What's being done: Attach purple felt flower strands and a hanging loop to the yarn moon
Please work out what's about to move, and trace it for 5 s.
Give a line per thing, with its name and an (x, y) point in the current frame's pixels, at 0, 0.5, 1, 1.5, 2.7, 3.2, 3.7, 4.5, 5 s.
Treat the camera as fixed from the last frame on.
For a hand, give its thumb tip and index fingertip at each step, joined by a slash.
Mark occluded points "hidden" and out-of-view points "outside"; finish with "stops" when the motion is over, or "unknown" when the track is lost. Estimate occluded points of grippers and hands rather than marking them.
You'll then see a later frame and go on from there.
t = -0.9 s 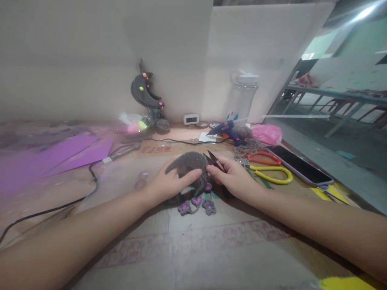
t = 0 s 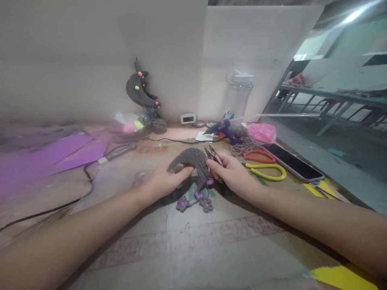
small thread snips: (215, 156) (215, 157) (220, 154) (218, 155) (211, 161) (210, 163) (216, 155) (218, 162) (219, 164)
left hand: (194, 166)/(197, 161) (192, 166)/(194, 164) (192, 165)/(195, 166) (194, 167)/(191, 171) (195, 166)/(190, 178) (197, 168)/(189, 180) (196, 166)/(189, 178) (193, 167)/(194, 173) (197, 169)/(195, 175)
right hand: (205, 160)/(213, 168) (205, 160)/(213, 168) (209, 154)/(216, 165) (207, 157)/(214, 166) (210, 164)/(203, 156) (208, 167)/(203, 159) (215, 158)/(207, 152) (208, 165)/(212, 171) (208, 165)/(209, 170)

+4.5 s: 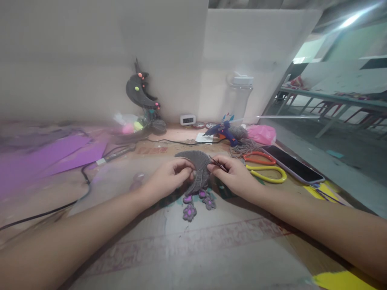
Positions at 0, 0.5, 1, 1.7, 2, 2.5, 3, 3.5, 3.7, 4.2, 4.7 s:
left hand: (193, 169)/(193, 175) (197, 171)/(195, 177) (190, 173)/(193, 180) (196, 167)/(196, 166) (193, 168)/(197, 170) (191, 171)/(193, 169) (194, 171)/(194, 169) (194, 168)/(194, 169) (194, 168)/(195, 169) (195, 169)/(195, 174) (194, 169)/(193, 173)

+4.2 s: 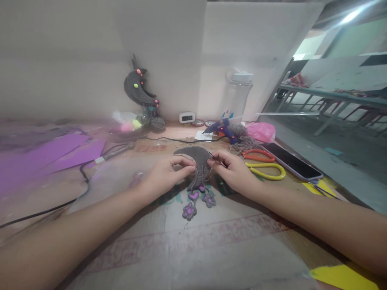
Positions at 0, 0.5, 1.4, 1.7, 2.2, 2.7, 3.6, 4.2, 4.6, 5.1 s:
left hand: (194, 167)/(195, 171) (193, 166)/(192, 170) (194, 166)/(194, 171) (198, 169)/(193, 176) (192, 167)/(195, 171) (192, 162)/(192, 170) (189, 155)/(190, 156) (187, 155)/(188, 157) (186, 158)/(188, 157) (187, 160)/(192, 160)

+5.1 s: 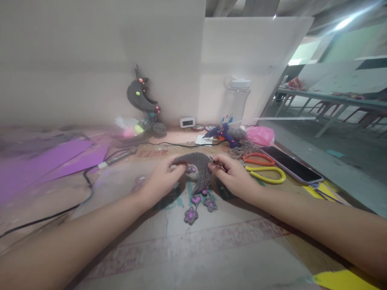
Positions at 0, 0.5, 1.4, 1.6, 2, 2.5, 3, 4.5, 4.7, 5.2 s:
small thread snips: (219, 165) (218, 165) (212, 166) (212, 174) (208, 176) (208, 174) (215, 168) (218, 169) (218, 166) (219, 165)
left hand: (187, 165)/(193, 165) (198, 172)/(197, 178) (194, 166)/(184, 181) (193, 165)/(183, 180) (193, 166)/(184, 182) (193, 166)/(184, 182) (193, 164)/(184, 180) (201, 179)/(190, 187) (199, 174)/(190, 185) (200, 176)/(194, 185)
right hand: (209, 164)/(210, 169) (209, 166)/(208, 170) (210, 172)/(205, 163) (211, 176)/(206, 172) (208, 177)/(206, 177) (208, 177)/(205, 176) (210, 176)/(206, 162) (207, 170)/(207, 175) (208, 167)/(208, 172) (209, 167)/(207, 171)

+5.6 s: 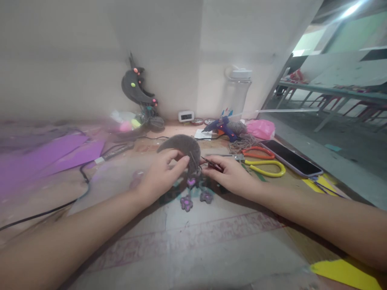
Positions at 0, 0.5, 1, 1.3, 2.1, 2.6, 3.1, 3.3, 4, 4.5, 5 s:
grey yarn moon with purple flower strands: (190, 149) (184, 143) (181, 141) (190, 150) (196, 159) (195, 161) (196, 161) (196, 162) (195, 161) (196, 161) (191, 154)
small thread snips: (213, 164) (216, 165) (226, 139) (233, 131) (217, 159) (211, 161) (209, 162) (209, 163) (211, 160) stops
grey yarn scrap: hidden (203, 165) (214, 144) hidden hidden hidden hidden hidden hidden hidden hidden
left hand: (189, 157)/(188, 165) (181, 149)/(181, 161) (179, 148)/(179, 160) (189, 156)/(186, 167) (195, 165)/(183, 178) (194, 167)/(184, 179) (195, 168)/(185, 180) (195, 168)/(185, 180) (194, 167)/(183, 180) (195, 167)/(183, 180) (189, 159)/(177, 172)
right hand: (203, 170)/(197, 167) (203, 170)/(198, 157) (216, 144)/(216, 138) (232, 137)/(222, 123) (211, 164)/(205, 158) (209, 165)/(204, 158) (209, 166)/(204, 160) (209, 165)/(204, 160) (211, 164)/(204, 157) (212, 162)/(204, 156) (209, 164)/(203, 156)

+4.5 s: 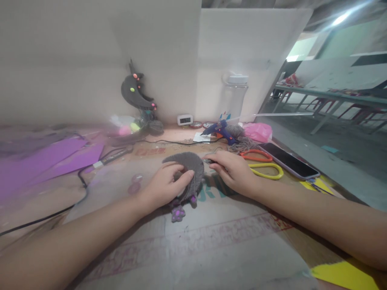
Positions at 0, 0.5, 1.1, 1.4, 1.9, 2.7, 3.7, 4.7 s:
grey yarn moon with purple flower strands: (195, 164) (190, 158) (197, 167) (190, 158) (193, 161) (198, 164) stops
small thread snips: (212, 162) (210, 163) (208, 165) (208, 162) (207, 168) (216, 163) (214, 162) (212, 160)
left hand: (194, 171)/(182, 184) (188, 162)/(176, 176) (192, 174)/(183, 186) (187, 163)/(175, 176) (189, 167)/(178, 180) (195, 170)/(188, 182) (189, 169)/(190, 178) (194, 165)/(192, 172)
right hand: (211, 165)/(203, 159) (208, 167)/(202, 159) (207, 168)/(199, 161) (207, 166)/(201, 158) (205, 172)/(198, 165) (204, 168)/(207, 172) (205, 167)/(207, 171) (208, 166)/(205, 162)

